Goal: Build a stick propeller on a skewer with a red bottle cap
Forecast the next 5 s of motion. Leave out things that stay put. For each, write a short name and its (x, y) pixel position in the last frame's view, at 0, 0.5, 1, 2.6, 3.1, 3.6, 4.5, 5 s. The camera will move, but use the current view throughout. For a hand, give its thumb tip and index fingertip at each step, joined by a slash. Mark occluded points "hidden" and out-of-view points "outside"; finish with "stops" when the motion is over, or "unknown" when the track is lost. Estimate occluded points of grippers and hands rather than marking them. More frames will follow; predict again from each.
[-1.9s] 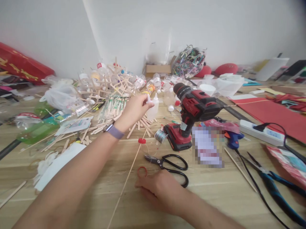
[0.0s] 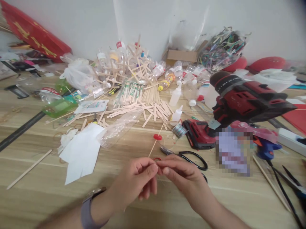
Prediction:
clear uncapped plastic bottle: (120, 128) (120, 128) (122, 132) hidden hidden (150, 181) (160, 186) (166, 192)
thin beige string: hidden (160, 177) (169, 189) (165, 180) (164, 182) (166, 177) hidden hidden
left hand: (161, 163)/(159, 178) (143, 145)/(144, 146) (134, 127)/(125, 124) unknown
right hand: (162, 169)/(156, 165) (164, 165)/(167, 173) (159, 173)/(164, 175) (165, 170)/(174, 179) (165, 175)/(173, 181) (164, 167)/(175, 176) (181, 178)/(178, 145) (184, 174)/(170, 144)

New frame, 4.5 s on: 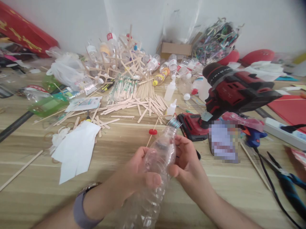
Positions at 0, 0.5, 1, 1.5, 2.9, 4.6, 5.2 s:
clear uncapped plastic bottle: (153, 178) (158, 183) (151, 181) (154, 182) (152, 183) (149, 186) (150, 185)
left hand: (165, 174)/(160, 157) (166, 175)/(172, 160) (152, 161)/(167, 154) (152, 166)/(168, 164) (153, 166)/(166, 160) (147, 164)/(169, 170) (149, 173)/(168, 160)
right hand: (173, 168)/(172, 138) (176, 165)/(164, 137) (168, 158)/(160, 138) (177, 159)/(170, 133) (163, 164)/(165, 132) (175, 162)/(170, 131) (181, 170)/(172, 130)

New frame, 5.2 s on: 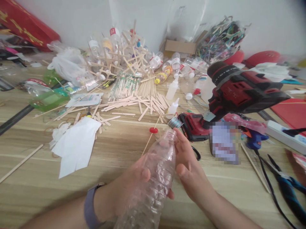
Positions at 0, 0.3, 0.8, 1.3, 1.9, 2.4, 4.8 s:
clear uncapped plastic bottle: (151, 183) (150, 183) (148, 183) (152, 186) (150, 185) (149, 186) (212, 112)
left hand: (150, 171)/(168, 159) (153, 172)/(168, 160) (149, 163)/(166, 159) (153, 169)/(173, 163) (154, 166)/(170, 163) (155, 168)/(169, 163) (129, 133)/(135, 133)
right hand: (182, 169)/(174, 129) (168, 167)/(173, 129) (170, 165)/(174, 129) (176, 164)/(175, 129) (166, 162)/(178, 131) (163, 166)/(176, 130) (164, 150)/(164, 125)

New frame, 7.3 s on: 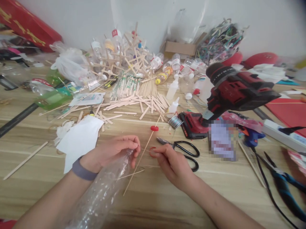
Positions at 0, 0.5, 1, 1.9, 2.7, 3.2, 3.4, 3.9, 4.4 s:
clear uncapped plastic bottle: (100, 191) (93, 191) (100, 193) (99, 199) (105, 216) (103, 219) (103, 218) (106, 214) (108, 208)
thin beige string: (135, 173) (143, 164) (140, 175) (113, 190) (113, 222) (110, 227) hidden hidden hidden
white paper sheet: (80, 140) (80, 140) (80, 140) (80, 140) (77, 133) (81, 135) (75, 129) (131, 147) (135, 141)
left hand: (140, 147)/(137, 152) (131, 133)/(128, 138) (136, 136)/(133, 140) (143, 144)/(139, 149) (107, 142)/(103, 140) (91, 144)/(85, 151) (83, 136)/(80, 144) (130, 166)/(139, 156) (136, 155)/(146, 144)
right hand: (157, 153)/(153, 155) (172, 164)/(169, 164) (173, 162)/(172, 162) (145, 151)/(141, 138) (139, 196)/(142, 182) (137, 204)/(141, 187) (136, 207)/(140, 188) (135, 208)/(139, 187) (134, 201)/(139, 186)

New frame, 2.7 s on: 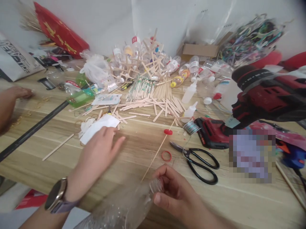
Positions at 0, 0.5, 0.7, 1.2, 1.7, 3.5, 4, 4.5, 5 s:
clear uncapped plastic bottle: (120, 209) (118, 211) (118, 211) (121, 207) (123, 202) (108, 195) (111, 189) (112, 195) (115, 194)
thin beige string: (127, 216) (124, 221) hidden hidden hidden (128, 199) (132, 177) (148, 188) (144, 187)
white paper sheet: (99, 129) (101, 131) (98, 125) (145, 147) (149, 142) (118, 135) stops
skewer propeller with red bottle cap: (160, 147) (160, 147) (160, 147) (160, 147) (160, 147) (160, 147) (160, 147) (160, 147) (163, 154)
left hand: (123, 140)/(119, 138) (108, 140)/(103, 146) (103, 132)/(100, 139) (142, 167)/(151, 158) (148, 156)/(158, 147) (154, 153)/(151, 163) (146, 137)/(147, 145) (153, 143)/(152, 151) (162, 151)/(159, 156)
right hand: (153, 197)/(154, 184) (150, 204)/(153, 189) (150, 207)/(153, 190) (149, 208)/(151, 189) (148, 201)/(151, 188) (151, 162)/(154, 149) (152, 183)/(148, 174) (168, 203)/(171, 214) (168, 150)/(163, 144)

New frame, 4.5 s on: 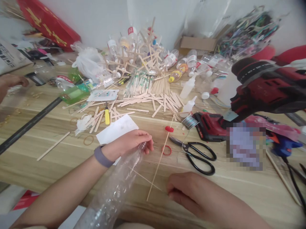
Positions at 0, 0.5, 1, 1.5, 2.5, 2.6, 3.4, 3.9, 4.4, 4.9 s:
clear uncapped plastic bottle: (113, 191) (117, 190) (118, 184) (120, 181) (119, 185) (119, 185) (113, 188) (114, 188) (105, 201) (109, 192)
thin beige string: (150, 182) (146, 181) (145, 180) (146, 180) (141, 176) (141, 176) (139, 178) (143, 183) stops
skewer propeller with red bottle cap: (164, 148) (163, 148) (161, 147) (161, 147) (155, 153) (154, 153) (153, 149) (158, 150) stops
left hand: (153, 138)/(152, 147) (162, 146)/(159, 151) (166, 144)/(160, 151) (164, 143)/(159, 147) (162, 138)/(161, 143) (161, 137)/(159, 143) (159, 145)/(156, 152) (162, 149)/(157, 156) (159, 149)/(155, 157) (156, 148)/(152, 155)
right hand: (170, 195)/(173, 205) (168, 144)/(163, 139) (165, 146)/(166, 151) (168, 143)/(161, 139) (158, 157)/(150, 143) (158, 158)/(149, 146) (167, 145)/(162, 139) (159, 150)/(159, 152) (160, 152)/(159, 156) (161, 155)/(158, 158)

